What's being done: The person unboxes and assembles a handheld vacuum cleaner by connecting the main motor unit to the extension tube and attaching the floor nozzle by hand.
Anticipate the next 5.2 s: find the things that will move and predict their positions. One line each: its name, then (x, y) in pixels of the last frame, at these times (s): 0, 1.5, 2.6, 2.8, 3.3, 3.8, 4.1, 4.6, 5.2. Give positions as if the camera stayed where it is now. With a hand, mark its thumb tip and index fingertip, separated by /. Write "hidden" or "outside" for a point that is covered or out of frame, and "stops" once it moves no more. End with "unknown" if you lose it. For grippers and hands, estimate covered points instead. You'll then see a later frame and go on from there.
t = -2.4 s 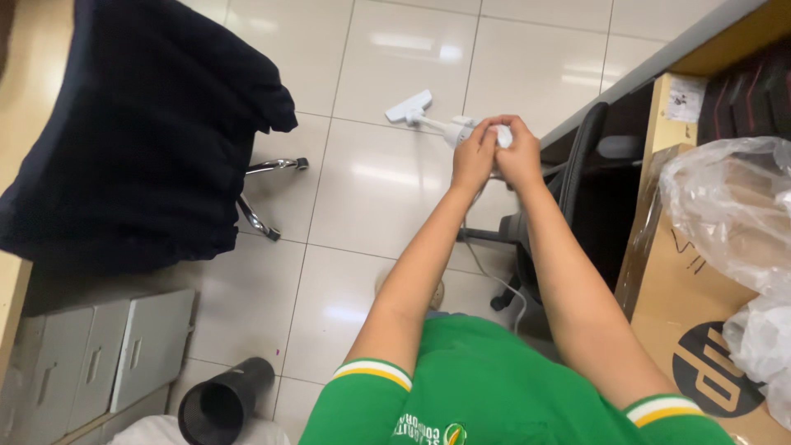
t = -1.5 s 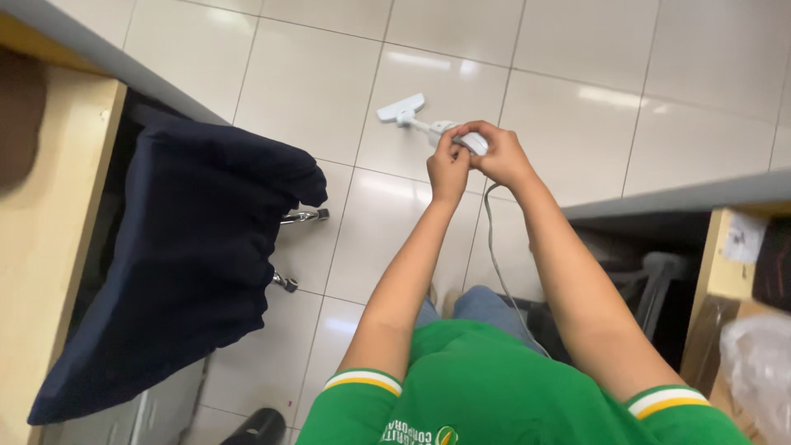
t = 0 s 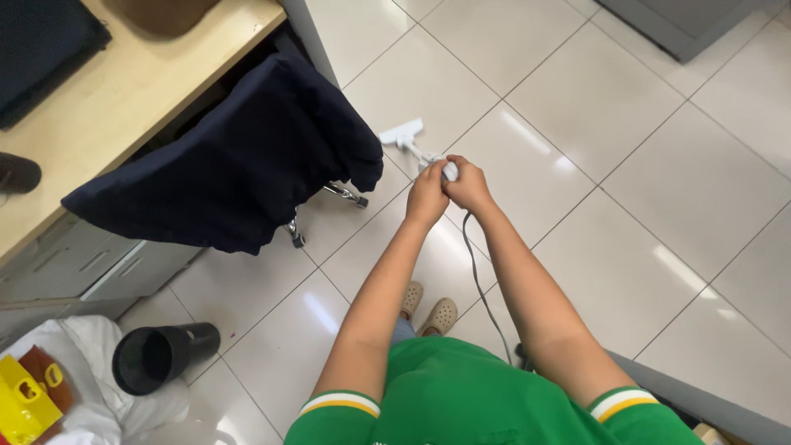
white corded stick vacuum cleaner: (429, 162) (209, 396) (191, 420) (192, 444) (199, 443) outside outside outside outside
left hand: (441, 190)/(443, 161) (239, 375)/(217, 369) (237, 407)/(204, 406) (232, 406)/(202, 410) (234, 407)/(221, 409) (261, 417)/(240, 415) (253, 421)/(239, 425) outside outside
right hand: (443, 181)/(448, 156) (237, 394)/(212, 371) (231, 431)/(206, 411) outside/(192, 442) outside/(208, 438) (253, 444)/(230, 434) outside/(226, 444) outside outside

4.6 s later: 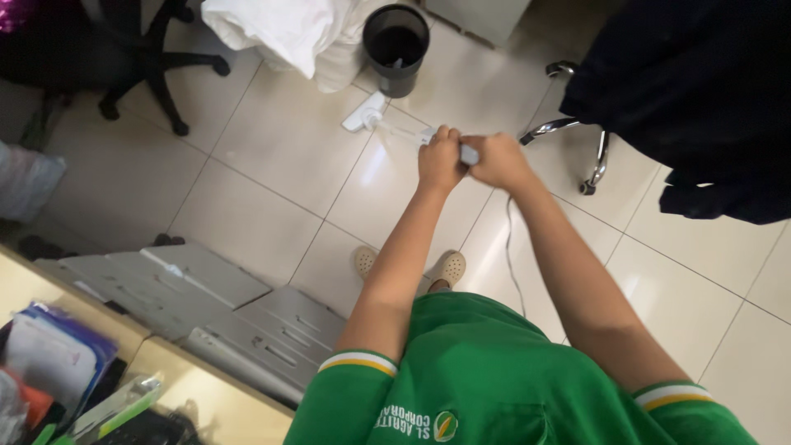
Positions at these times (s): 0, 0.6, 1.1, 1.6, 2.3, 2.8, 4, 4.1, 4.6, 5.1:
white corded stick vacuum cleaner: (428, 140) (329, 204) (285, 215) (262, 191) (220, 178) (192, 198) (207, 257) (206, 260) (210, 259) (221, 262)
left hand: (461, 156)/(459, 141) (355, 219)/(353, 203) (312, 210)/(304, 198) (297, 181)/(280, 172) (258, 191)/(236, 180) (227, 190)/(203, 182) (222, 246)/(203, 240) (224, 246)/(204, 242) (222, 251)/(209, 248) (228, 250)/(218, 247)
right hand: (470, 163)/(457, 141) (365, 237)/(354, 210) (297, 227)/(302, 203) (267, 179)/(275, 176) (231, 183)/(233, 176) (192, 203)/(193, 193) (220, 261)/(200, 243) (216, 264)/(196, 247) (222, 265)/(209, 252) (224, 271)/(212, 255)

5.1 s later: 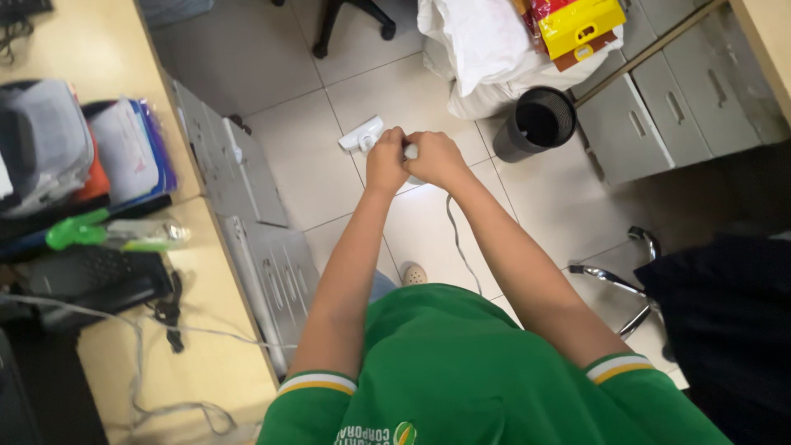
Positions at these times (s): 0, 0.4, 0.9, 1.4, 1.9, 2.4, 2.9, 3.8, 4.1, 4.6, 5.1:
white corded stick vacuum cleaner: (399, 155) (396, 179) (366, 173) (381, 169) (410, 201) (436, 221) (536, 319) (579, 302) (584, 281) (516, 297) (470, 308)
left hand: (405, 151)/(404, 143) (411, 180)/(418, 165) (385, 183)/(390, 172) (399, 183)/(408, 162) (428, 220)/(429, 212) (444, 240)/(448, 232) (540, 340)/(554, 329) (548, 313)/(567, 308) (561, 306)/(580, 307) (480, 314)/(495, 328) (447, 305)/(453, 316)
right hand: (408, 163)/(405, 144) (409, 187)/(413, 164) (375, 196)/(386, 176) (400, 185)/(410, 167) (428, 229)/(434, 211) (448, 250)/(457, 234) (548, 350)/(563, 340) (564, 316)/(576, 317) (567, 303)/(580, 303) (498, 301)/(507, 314) (458, 291)/(455, 311)

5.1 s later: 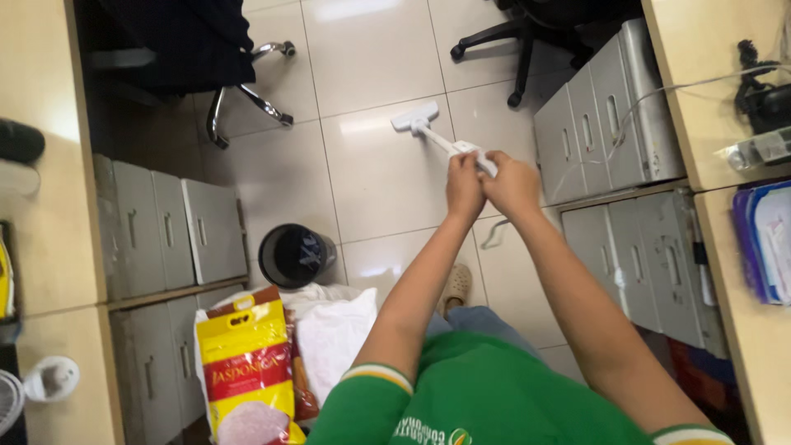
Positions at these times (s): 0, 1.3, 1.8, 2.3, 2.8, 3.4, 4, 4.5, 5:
white corded stick vacuum cleaner: (463, 153) (564, 272) (535, 193) (524, 124) (512, 115) (522, 238) (519, 293) (529, 303) (503, 297)
left hand: (478, 165)/(476, 152) (594, 285)/(595, 271) (555, 209)/(555, 195) (543, 139)/(541, 123) (528, 144)/(518, 120) (548, 239)/(532, 218) (551, 281)/(540, 266) (571, 274)/(549, 262) (537, 289)/(527, 273)
right hand: (479, 174)/(488, 156) (601, 295)/(602, 277) (565, 218)/(565, 201) (548, 138)/(554, 120) (524, 128)/(528, 105) (566, 255)/(551, 231) (571, 311)/(550, 285) (592, 314)/(563, 284) (555, 315)/(538, 290)

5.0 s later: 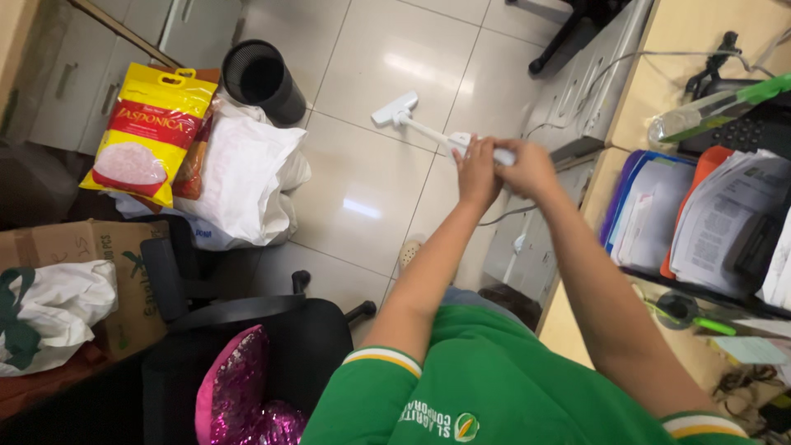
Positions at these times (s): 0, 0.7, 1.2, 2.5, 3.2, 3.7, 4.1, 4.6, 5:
white corded stick vacuum cleaner: (460, 146) (429, 135) (418, 24) outside outside outside outside outside outside
left hand: (497, 164)/(495, 141) (450, 150)/(447, 129) (437, 46)/(432, 23) outside outside outside outside outside outside
right hand: (497, 165)/(494, 142) (445, 149)/(451, 132) (434, 37)/(438, 23) outside outside outside outside outside outside

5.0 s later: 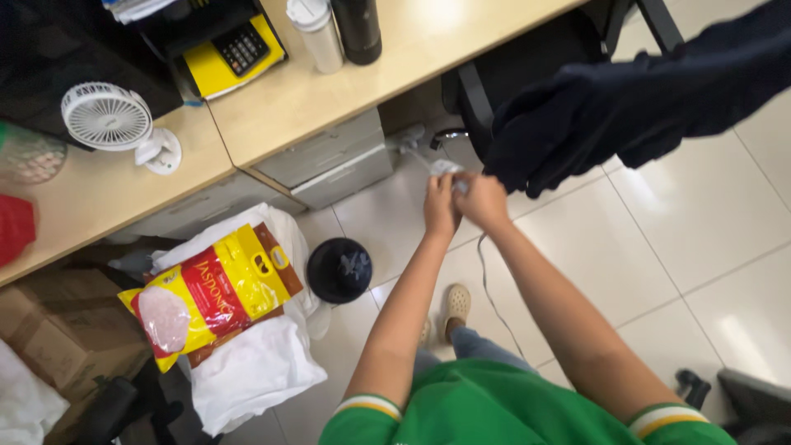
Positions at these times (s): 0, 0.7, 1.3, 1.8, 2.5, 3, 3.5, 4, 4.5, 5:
white corded stick vacuum cleaner: (444, 172) (449, 147) (434, 207) (429, 261) (474, 303) (612, 355) (641, 278) (682, 261) (728, 225) (720, 194)
left hand: (454, 190)/(453, 172) (446, 170)/(446, 150) (450, 216)/(445, 201) (453, 271)/(451, 258) (506, 315)/(499, 302) (630, 368)/(638, 356) (629, 292)/(645, 281) (676, 279)/(693, 262) (723, 246)/(735, 220) (709, 220)/(706, 199)
right hand: (456, 190)/(454, 175) (446, 164)/(447, 152) (441, 219)/(440, 204) (445, 282)/(444, 263) (496, 329)/(495, 312) (636, 379)/(637, 365) (648, 301)/(654, 289) (705, 285)/(711, 271) (748, 246)/(745, 227) (735, 222)/(727, 205)

